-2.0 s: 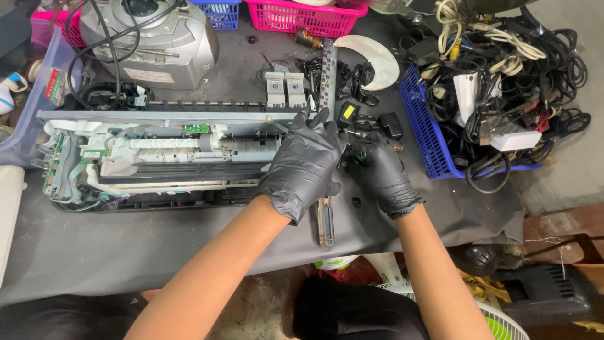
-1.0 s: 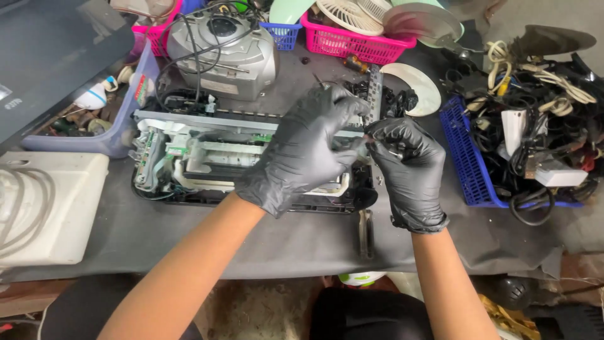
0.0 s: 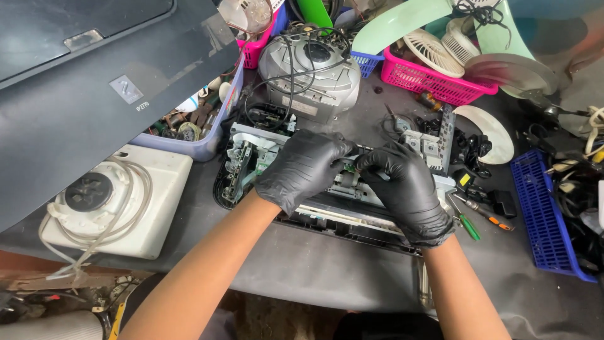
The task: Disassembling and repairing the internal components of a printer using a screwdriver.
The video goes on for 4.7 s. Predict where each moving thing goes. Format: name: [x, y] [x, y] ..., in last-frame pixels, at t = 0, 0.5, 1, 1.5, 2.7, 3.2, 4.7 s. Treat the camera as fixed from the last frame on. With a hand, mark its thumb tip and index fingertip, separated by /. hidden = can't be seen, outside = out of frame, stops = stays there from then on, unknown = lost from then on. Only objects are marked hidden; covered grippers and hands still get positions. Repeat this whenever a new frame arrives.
left hand: [345, 159]/[342, 161] [349, 165]/[343, 163] [345, 162]/[351, 145] [341, 167]/[335, 157] [351, 179]/[339, 158] [361, 180]/[346, 153] [349, 173]/[335, 159]

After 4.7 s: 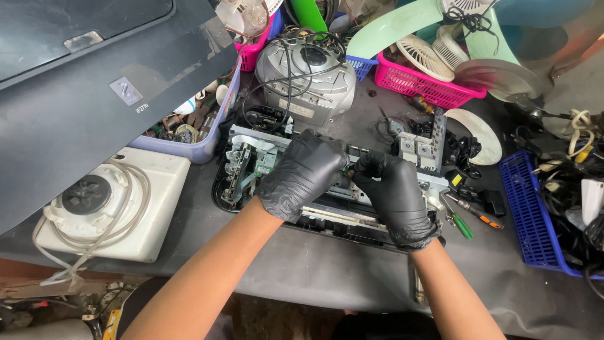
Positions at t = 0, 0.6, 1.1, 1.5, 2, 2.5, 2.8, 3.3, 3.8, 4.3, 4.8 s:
left hand: [347, 175]/[334, 161] [359, 187]/[341, 149] [359, 187]/[347, 148] [358, 183]/[347, 146] [357, 182]/[347, 146] [356, 181]/[346, 146] [355, 180]/[345, 146] [352, 179]/[344, 146] [351, 177]/[343, 145] [347, 174]/[341, 144] [343, 175]/[338, 146]
right hand: [355, 175]/[354, 173] [358, 170]/[364, 167] [353, 172]/[357, 170] [355, 172]/[355, 171] [353, 168]/[361, 170] [360, 166]/[363, 171] [354, 166]/[363, 169] [351, 167]/[359, 168] [352, 166]/[355, 168] [352, 169]/[353, 168] [353, 173]/[351, 172]

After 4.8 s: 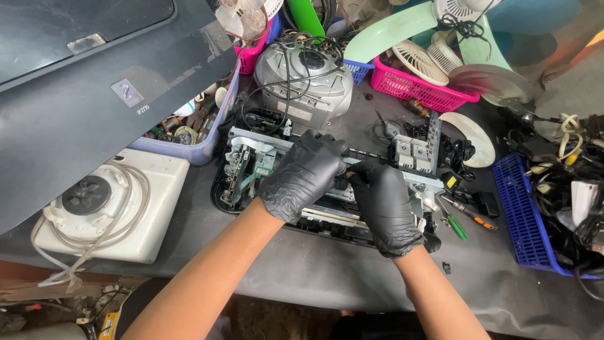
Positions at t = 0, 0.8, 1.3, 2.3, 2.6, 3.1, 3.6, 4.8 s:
right hand: [351, 175]/[348, 174] [349, 174]/[346, 175] [349, 173]/[347, 174] [358, 172]/[356, 179] [360, 166]/[355, 179] [356, 177]/[357, 173] [349, 177]/[354, 176] [354, 179]/[357, 176]

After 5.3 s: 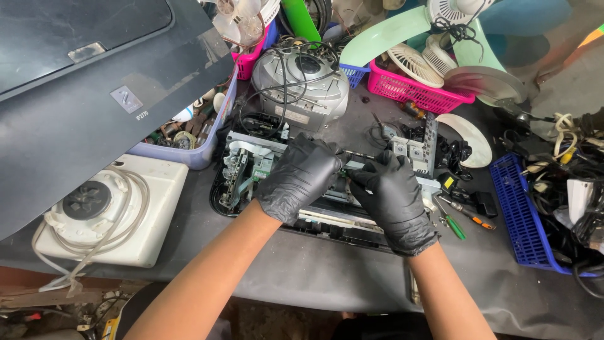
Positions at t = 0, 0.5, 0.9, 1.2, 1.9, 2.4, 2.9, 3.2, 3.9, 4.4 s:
orange and black handled screwdriver: [468, 213] [468, 213] [468, 213] [468, 213] [468, 213] [468, 213] [468, 213] [468, 211] [467, 208] [499, 195]
left hand: [332, 173]/[327, 159] [335, 166]/[330, 165] [342, 176]/[335, 162] [338, 176]/[335, 165] [336, 169]/[332, 170] [341, 167]/[332, 170] [388, 193]/[387, 168] [454, 227]/[454, 188] [462, 236]/[459, 201] [436, 210]/[438, 176]
right hand: [350, 184]/[355, 180] [350, 186]/[352, 179] [351, 184]/[352, 179] [349, 184]/[353, 179] [351, 183]/[354, 177] [356, 180]/[359, 178] [401, 195]/[405, 162] [473, 206]/[471, 183] [470, 207]/[501, 201] [499, 197]/[517, 189]

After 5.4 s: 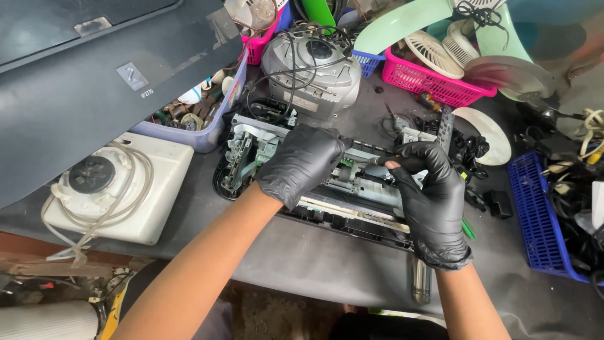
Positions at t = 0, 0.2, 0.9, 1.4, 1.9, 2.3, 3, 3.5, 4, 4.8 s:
orange and black handled screwdriver: [387, 161] [382, 160] [382, 157] [379, 156] [370, 151] [369, 151] [370, 145] [362, 143] [359, 150] [355, 149]
left hand: [336, 152]/[332, 163] [336, 147]/[332, 158] [336, 150]/[332, 157] [340, 153]/[329, 160] [344, 151]/[338, 155] [338, 151]/[331, 155] [348, 152]/[342, 150] [341, 153]/[336, 154] [337, 153]/[335, 152] [332, 157]/[335, 148]
right hand: [382, 162]/[397, 158] [381, 163]/[396, 159] [372, 163]/[388, 159] [378, 159]/[390, 154] [374, 152]/[378, 141] [372, 139]/[377, 132] [373, 145]/[373, 132] [370, 138]/[371, 136] [360, 150]/[357, 140] [354, 150]/[357, 148]

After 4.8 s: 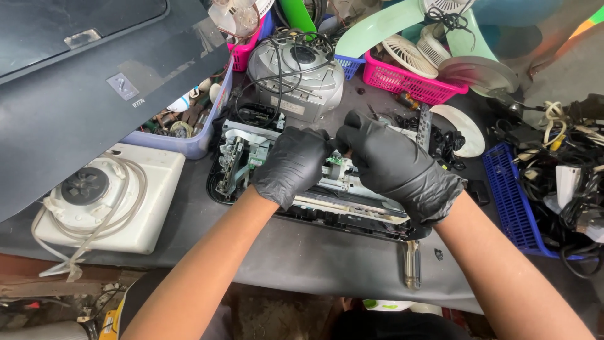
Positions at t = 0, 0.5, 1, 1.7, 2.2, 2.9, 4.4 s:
orange and black handled screwdriver: [343, 150] [349, 145] [345, 146] [345, 146] [349, 151] [349, 148] [355, 144]
right hand: [343, 151]/[345, 149] [350, 144]/[354, 138] [347, 148]/[349, 136] [354, 142]/[356, 134] [349, 147]/[345, 136] [353, 151]/[349, 130] [354, 149]/[353, 133]

